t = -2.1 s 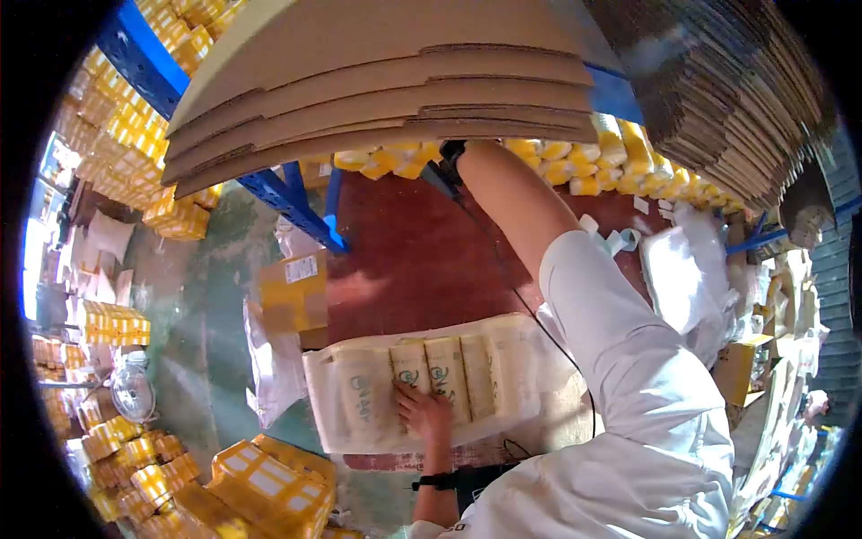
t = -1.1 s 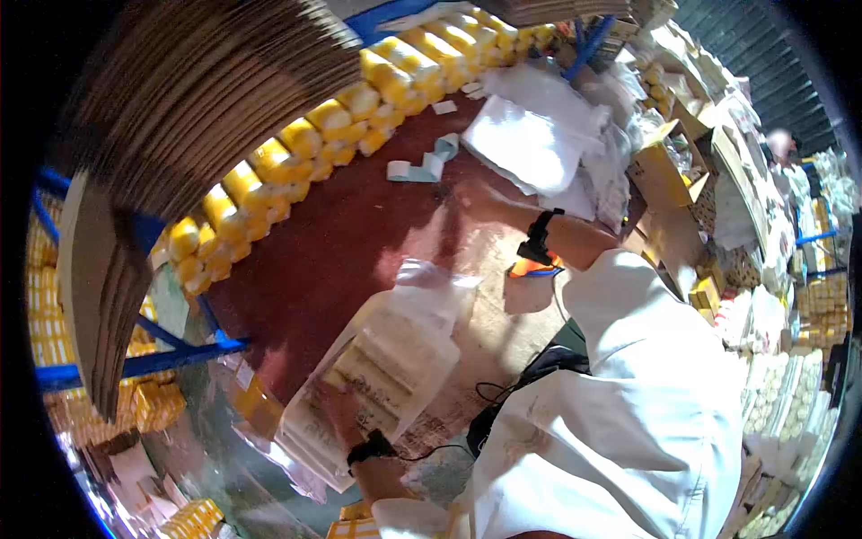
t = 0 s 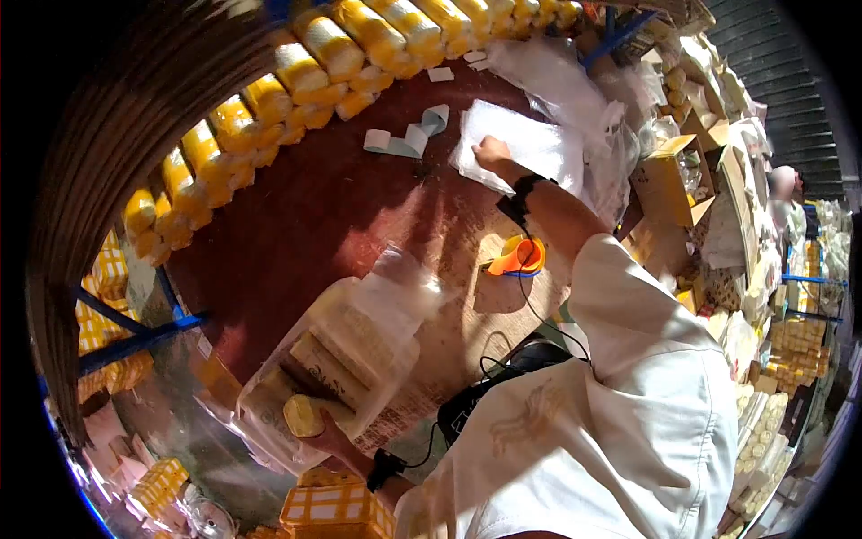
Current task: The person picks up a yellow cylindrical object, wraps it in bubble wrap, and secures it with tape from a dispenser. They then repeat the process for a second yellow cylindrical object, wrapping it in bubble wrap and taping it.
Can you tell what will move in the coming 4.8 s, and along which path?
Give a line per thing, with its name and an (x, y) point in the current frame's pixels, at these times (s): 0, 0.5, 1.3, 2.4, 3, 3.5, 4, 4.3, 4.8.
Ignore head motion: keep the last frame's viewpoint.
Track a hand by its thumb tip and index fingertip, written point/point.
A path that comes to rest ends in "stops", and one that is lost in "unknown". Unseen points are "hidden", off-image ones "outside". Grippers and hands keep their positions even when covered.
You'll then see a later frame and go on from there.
pale yellow cylindrical package: (306, 418) (292, 481) (558, 364) (591, 384) (592, 387) (513, 320) (525, 370) (515, 360) (488, 339)
bubble wrap sleeve: (519, 148) (518, 154) (620, 213) (642, 290) (589, 244) (538, 261) (510, 338) (511, 344) (482, 331)
left hand: (319, 408)/(292, 423) (301, 486)/(274, 479) (521, 382)/(561, 333) (600, 376)/(569, 338) (592, 391)/(575, 353) (469, 361)/(472, 332) (508, 362)/(509, 341) (499, 357)/(519, 337) (484, 348)/(502, 336)
right hand: (473, 150)/(486, 147) (457, 164)/(474, 157) (573, 230)/(560, 227) (596, 309)/(595, 292) (601, 281)/(565, 287) (532, 279)/(497, 304) (523, 367)/(514, 363) (518, 361)/(510, 361) (506, 320)/(498, 327)

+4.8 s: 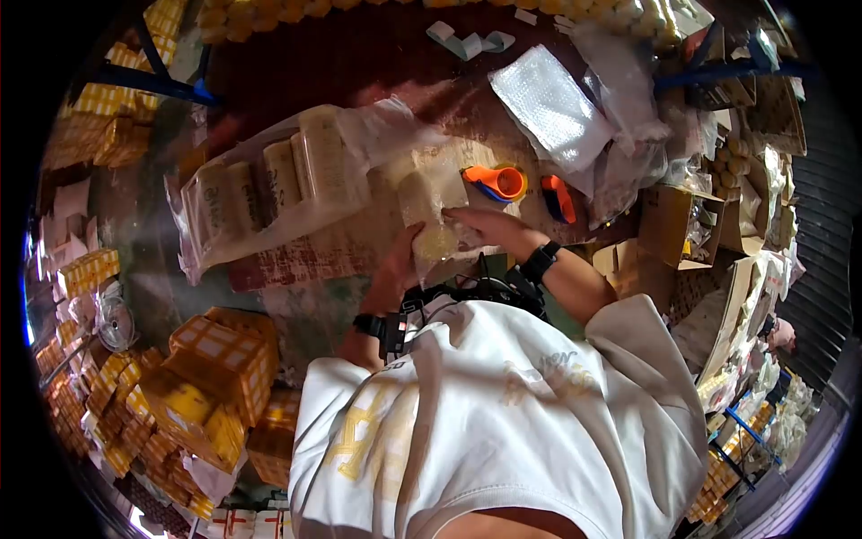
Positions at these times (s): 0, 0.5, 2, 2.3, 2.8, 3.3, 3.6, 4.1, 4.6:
pale yellow cylindrical package: (428, 218) (428, 201) (448, 214) (450, 219) (442, 206) (436, 193) (442, 187) (423, 200) (410, 204)
bubble wrap sleeve: (426, 199) (422, 197) (448, 214) (450, 219) (442, 206) (436, 193) (442, 187) (423, 200) (410, 204)
orange and blue tape dispenser with yellow tape: (497, 183) (497, 183) (497, 183) (497, 183) (497, 183) (497, 183) (499, 181) (500, 197) (463, 199)
left hand: (420, 222)/(443, 226) (444, 239)/(443, 221) (422, 213)/(421, 210) (430, 206)/(427, 202) (436, 198)/(425, 193) (453, 196)/(422, 183) (454, 197)/(445, 165) (440, 208)/(453, 185) (438, 213)/(428, 180)
right hand: (453, 208)/(444, 216) (464, 216)/(460, 210) (485, 228)/(493, 218) (473, 221)/(486, 226) (453, 219)/(460, 208) (448, 224)/(457, 210) (473, 208)/(487, 190) (497, 201)/(509, 197) (451, 190)/(469, 213)

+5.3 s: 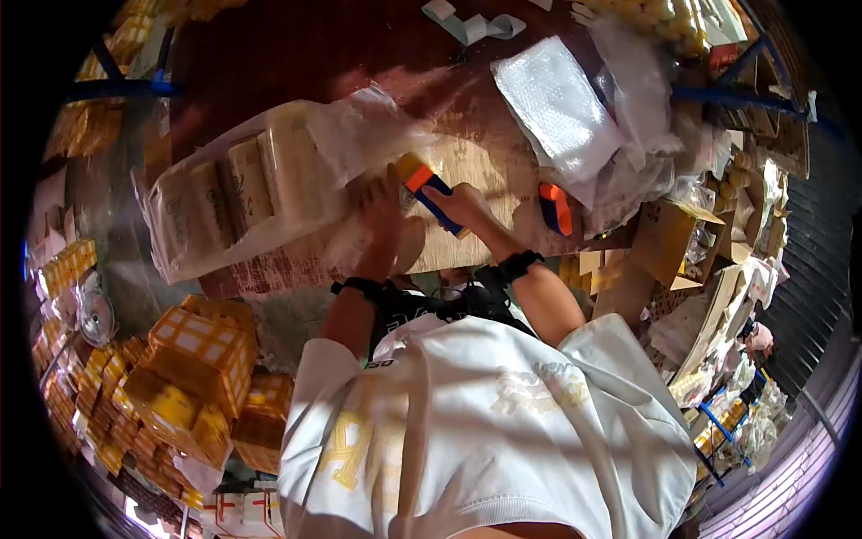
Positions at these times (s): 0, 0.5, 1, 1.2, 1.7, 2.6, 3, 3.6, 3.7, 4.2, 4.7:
pale yellow cylindrical package: (380, 205) (395, 213) (392, 208) (392, 207) (393, 204) (388, 194) (387, 186) (414, 200) (416, 193) (434, 167) (427, 173)
bubble wrap sleeve: (380, 205) (395, 213) (392, 208) (392, 207) (393, 204) (388, 194) (387, 186) (414, 200) (416, 193) (434, 167) (427, 173)
orange and blue tape dispenser with yellow tape: (434, 197) (452, 206) (451, 207) (447, 205) (448, 206) (447, 205) (448, 204) (459, 211) (490, 224) (475, 204) (420, 203)
left hand: (410, 210)/(387, 165) (435, 226)/(413, 180) (426, 214)/(411, 171) (429, 215)/(408, 171) (431, 212)/(407, 170) (427, 202)/(404, 169) (415, 193)/(402, 147) (428, 200)/(423, 159) (427, 195)/(417, 155) (426, 204)/(413, 177) (405, 226)/(386, 202)
right hand: (426, 193)/(445, 216) (443, 198)/(458, 223) (444, 201)/(461, 225) (443, 197)/(455, 224) (443, 198)/(459, 223) (442, 195)/(457, 223) (444, 197)/(460, 222) (451, 207)/(460, 218) (458, 212)/(468, 217) (475, 192)/(476, 219) (406, 191)/(425, 208)

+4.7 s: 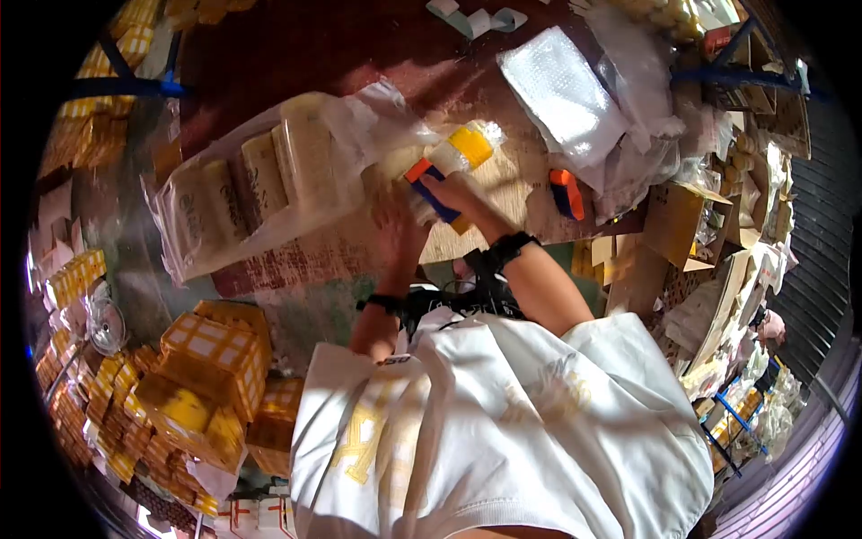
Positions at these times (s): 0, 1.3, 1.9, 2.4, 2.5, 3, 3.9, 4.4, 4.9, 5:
pale yellow cylindrical package: (442, 160) (438, 156) (442, 157) (442, 152) (442, 153) (433, 150) (426, 151) stops
bubble wrap sleeve: (442, 160) (438, 156) (442, 157) (442, 152) (442, 153) (433, 150) (426, 151) stops
orange and blue tape dispenser with yellow tape: (435, 191) (445, 199) (459, 206) (453, 202) (452, 202) (451, 200) (446, 203) (456, 207) (478, 206) (484, 202)
left hand: (421, 213)/(402, 189) (429, 211)/(399, 175) (437, 211)/(416, 171) (437, 208)/(407, 176) (438, 206)/(404, 177) (429, 205)/(398, 176) (420, 210)/(394, 173) (429, 200)/(403, 173) (423, 204)/(401, 177) (419, 200)/(397, 175)
right hand: (422, 179)/(440, 195) (435, 189)/(452, 215) (449, 200)/(470, 224) (441, 198)/(466, 215) (441, 201)/(466, 218) (438, 196)/(464, 215) (430, 200)/(461, 215) (444, 201)/(466, 211) (442, 192)/(451, 187) (455, 192)/(460, 192)

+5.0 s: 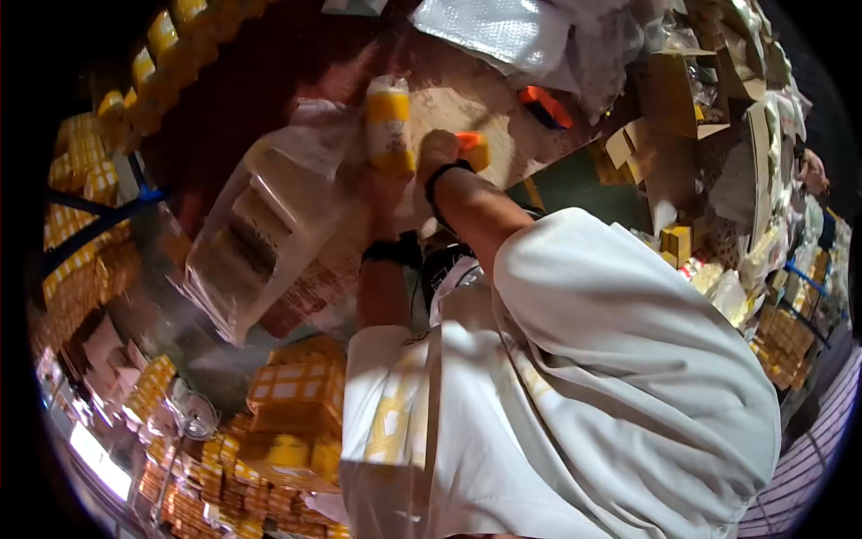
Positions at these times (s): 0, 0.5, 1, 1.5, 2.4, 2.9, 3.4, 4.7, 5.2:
pale yellow cylindrical package: (389, 128) (381, 124) (395, 154) (397, 163) (407, 156) (415, 159) (435, 140) (421, 146) (419, 149)
bubble wrap sleeve: (389, 128) (381, 124) (395, 154) (397, 163) (407, 156) (415, 159) (435, 140) (421, 146) (419, 149)
orange and blue tape dispenser with yellow tape: (466, 150) (489, 89) (496, 93) (496, 93) (496, 93) (496, 93) (496, 93) (479, 136) (461, 138)
left hand: (405, 176)/(377, 164) (400, 154)/(365, 148) (430, 170)/(407, 148) (369, 165)/(358, 159) (403, 170)/(401, 170) (430, 152)/(425, 154) (433, 152)/(406, 144) (443, 146)/(399, 134) (458, 153)/(401, 134)
right hand: (436, 153)/(441, 151) (488, 107)/(492, 94) (486, 136)/(468, 116) (439, 174)/(425, 165) (406, 140)/(416, 134) (417, 169)/(412, 151) (440, 128)/(452, 127) (503, 155)/(492, 124) (445, 157)/(486, 126)

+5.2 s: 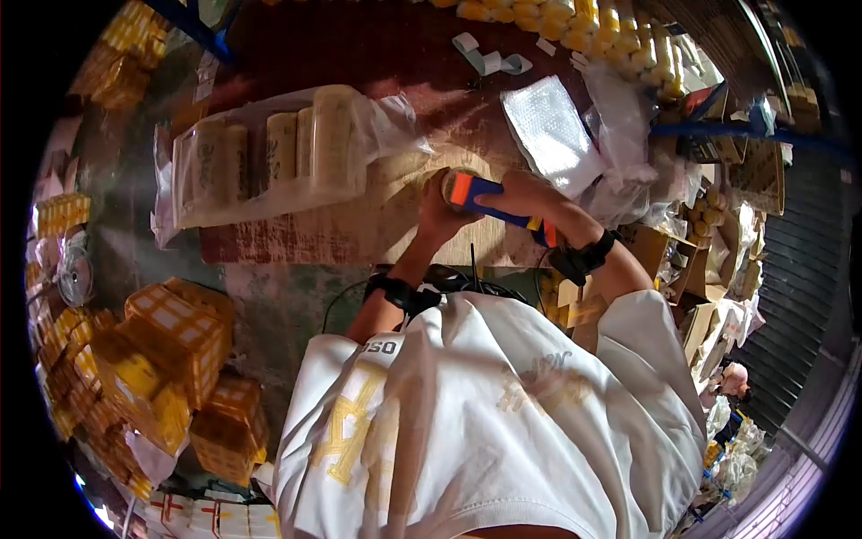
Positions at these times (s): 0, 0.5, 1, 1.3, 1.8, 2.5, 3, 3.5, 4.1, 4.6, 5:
pale yellow cylindrical package: (451, 189) (446, 184) (436, 179) (442, 171) (440, 166) (423, 168) (424, 206) (433, 207) (447, 206) (469, 193) (450, 190)
bubble wrap sleeve: (451, 189) (446, 184) (436, 179) (442, 171) (440, 166) (423, 168) (424, 206) (433, 207) (447, 206) (469, 193) (450, 190)
orange and blue tape dispenser with yellow tape: (490, 201) (485, 198) (471, 205) (470, 196) (468, 193) (442, 191) (423, 211) (456, 216) (511, 223) (532, 215) (501, 207)
left hand: (476, 211)/(447, 169) (453, 173)/(443, 167) (438, 177)/(432, 166) (444, 166)/(436, 153) (452, 155)/(447, 143) (417, 149)/(401, 132) (392, 196)/(380, 192) (413, 211)/(414, 188) (459, 232)/(470, 197) (490, 219)/(500, 182) (461, 221)/(477, 172)
right hand: (476, 204)/(512, 204) (480, 205)/(499, 213) (470, 211)/(471, 217) (470, 198)/(472, 205) (466, 188)/(467, 203) (432, 194)/(445, 205) (406, 218)/(431, 208) (443, 222)/(467, 212) (504, 227)/(520, 228) (526, 215)/(527, 227) (492, 210)/(509, 217)

